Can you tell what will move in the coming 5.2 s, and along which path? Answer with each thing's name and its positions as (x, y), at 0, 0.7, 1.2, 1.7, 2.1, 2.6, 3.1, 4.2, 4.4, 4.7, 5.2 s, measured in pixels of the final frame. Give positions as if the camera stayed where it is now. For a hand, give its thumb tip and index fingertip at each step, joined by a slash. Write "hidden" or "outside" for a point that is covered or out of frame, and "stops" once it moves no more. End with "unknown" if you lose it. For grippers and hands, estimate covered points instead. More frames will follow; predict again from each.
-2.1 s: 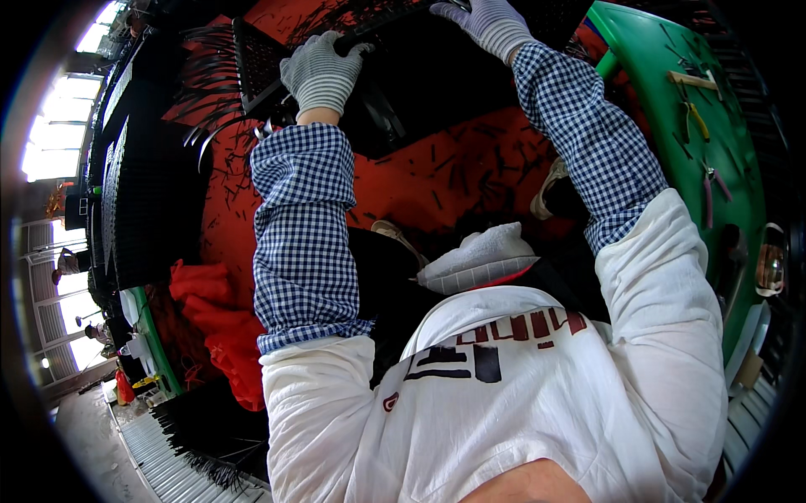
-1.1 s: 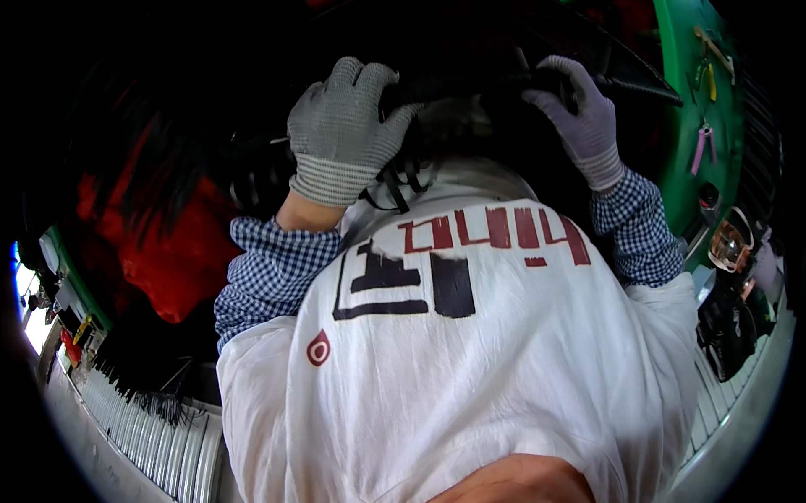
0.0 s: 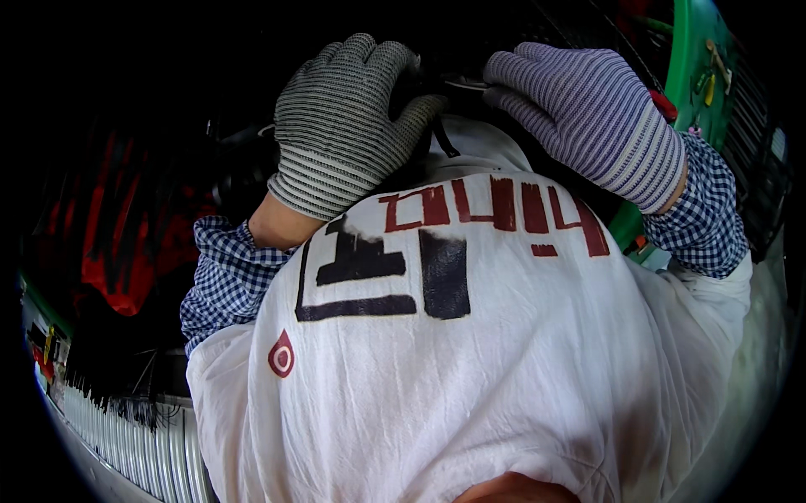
black woven wicker chair frame: (447, 83) (434, 89) (433, 95) (436, 97) (425, 98) (430, 106) (442, 93) (458, 74) (429, 72) (430, 81) (451, 81)
pointed metal weaving tool: (479, 84) (460, 79) (459, 83) (463, 87) (446, 90) (447, 101) (484, 85) (540, 28) (429, 41) (478, 40) (490, 40)
left hand: (425, 98)/(401, 64) (407, 103)/(398, 84) (411, 107)/(396, 88) (410, 110)/(396, 92) (400, 111)/(384, 95) (415, 117)/(393, 102) (408, 100)/(391, 86) (401, 81)/(391, 60) (390, 77)/(386, 55) (371, 83)/(366, 64) (414, 93)/(379, 73)
right hand: (499, 96)/(501, 68) (483, 95)/(487, 74) (481, 95)/(486, 75) (489, 99)/(485, 81) (461, 92)/(451, 66) (460, 98)/(460, 67) (511, 92)/(491, 58) (520, 47)/(522, 16) (448, 80)/(446, 41) (470, 51)/(484, 53) (483, 57)/(490, 57)

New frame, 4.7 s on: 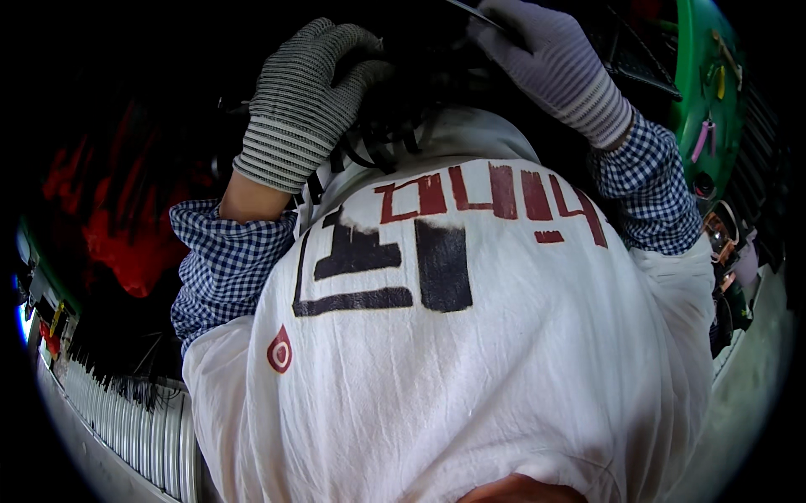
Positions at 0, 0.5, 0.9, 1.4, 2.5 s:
black woven wicker chair frame: (435, 60) (457, 61) (419, 46) (425, 39) (438, 41)
pointed metal weaving tool: (485, 19) (498, 20) (470, 4) hidden (473, 29)
left hand: (372, 62)/(368, 42) (417, 73)/(381, 52) (349, 51)/(329, 32) (399, 42)/(368, 14) (400, 50)/(367, 20)
right hand: (476, 30)/(491, 33) (490, 37)/(498, 38) (460, 21)/(473, 25) outside (497, 45)/(506, 24)

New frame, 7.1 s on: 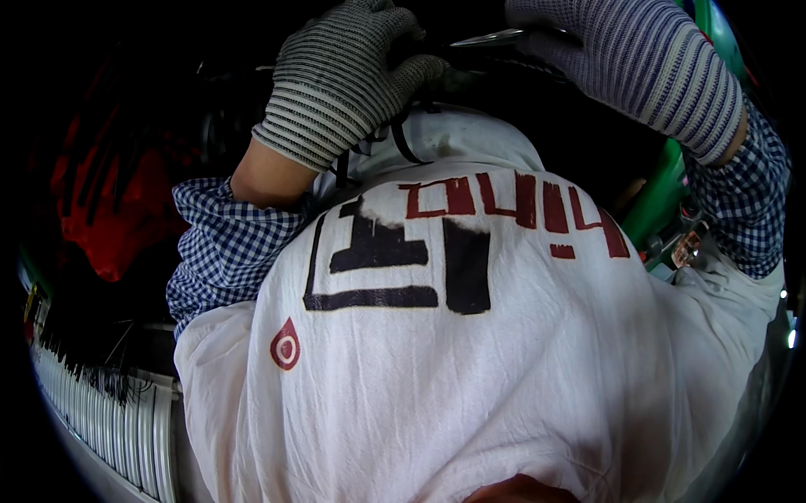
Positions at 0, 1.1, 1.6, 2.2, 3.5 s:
pointed metal weaving tool: (504, 36) (502, 41) (502, 38) (488, 58) (503, 48)
left hand: (433, 69)/(399, 45) (435, 73)/(399, 46) (434, 72)/(396, 47) (420, 68)/(392, 45) (422, 57)/(391, 36)
right hand: (546, 45)/(555, 35) (547, 51)/(546, 41) (537, 63)/(538, 49) (516, 70)/(505, 47) (523, 58)/(525, 29)

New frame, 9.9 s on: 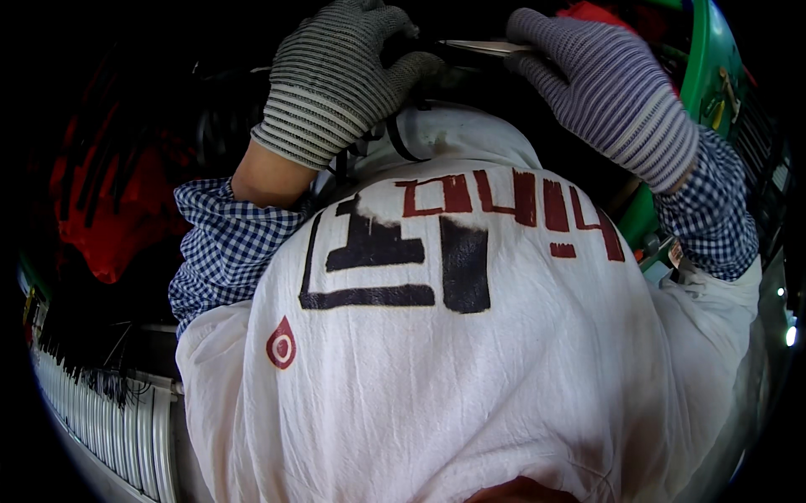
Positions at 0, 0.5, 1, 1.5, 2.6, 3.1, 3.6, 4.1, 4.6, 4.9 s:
black woven wicker chair frame: (469, 60) (466, 58) (473, 56) (474, 58) (479, 61) (460, 55) (475, 43) (500, 40) outside outside
pointed metal weaving tool: hidden (489, 31) (495, 46) (497, 49) (500, 47) (478, 51) (583, 27) (684, 65) (706, 92) (685, 112)
left hand: (432, 63)/(398, 41) (426, 60)/(396, 38) (433, 55)/(402, 31) (440, 58)/(405, 33) (441, 63)/(409, 36) (419, 55)/(389, 31) (419, 47)/(399, 16) (424, 43)/(416, 3) outside outside

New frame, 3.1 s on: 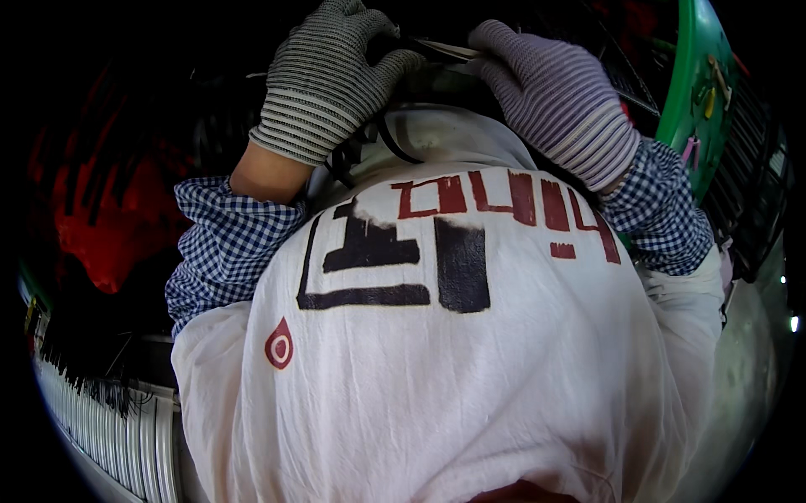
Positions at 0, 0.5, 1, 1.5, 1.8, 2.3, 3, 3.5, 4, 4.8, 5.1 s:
black woven wicker chair frame: (447, 58) (461, 45) (487, 41) outside outside outside outside outside outside outside outside
pointed metal weaving tool: (463, 53) (565, 21) (671, 54) (697, 80) (678, 104) (688, 115) (720, 158) stops
left hand: (406, 60)/(377, 38) (407, 52)/(387, 23) (413, 49)/(403, 9) outside outside outside unknown
right hand: (478, 62)/(478, 35) (540, 13)/(542, 18) (652, 44)/(653, 35) (688, 74)/(691, 73) (670, 97)/(674, 102) (682, 102)/(692, 107) unknown

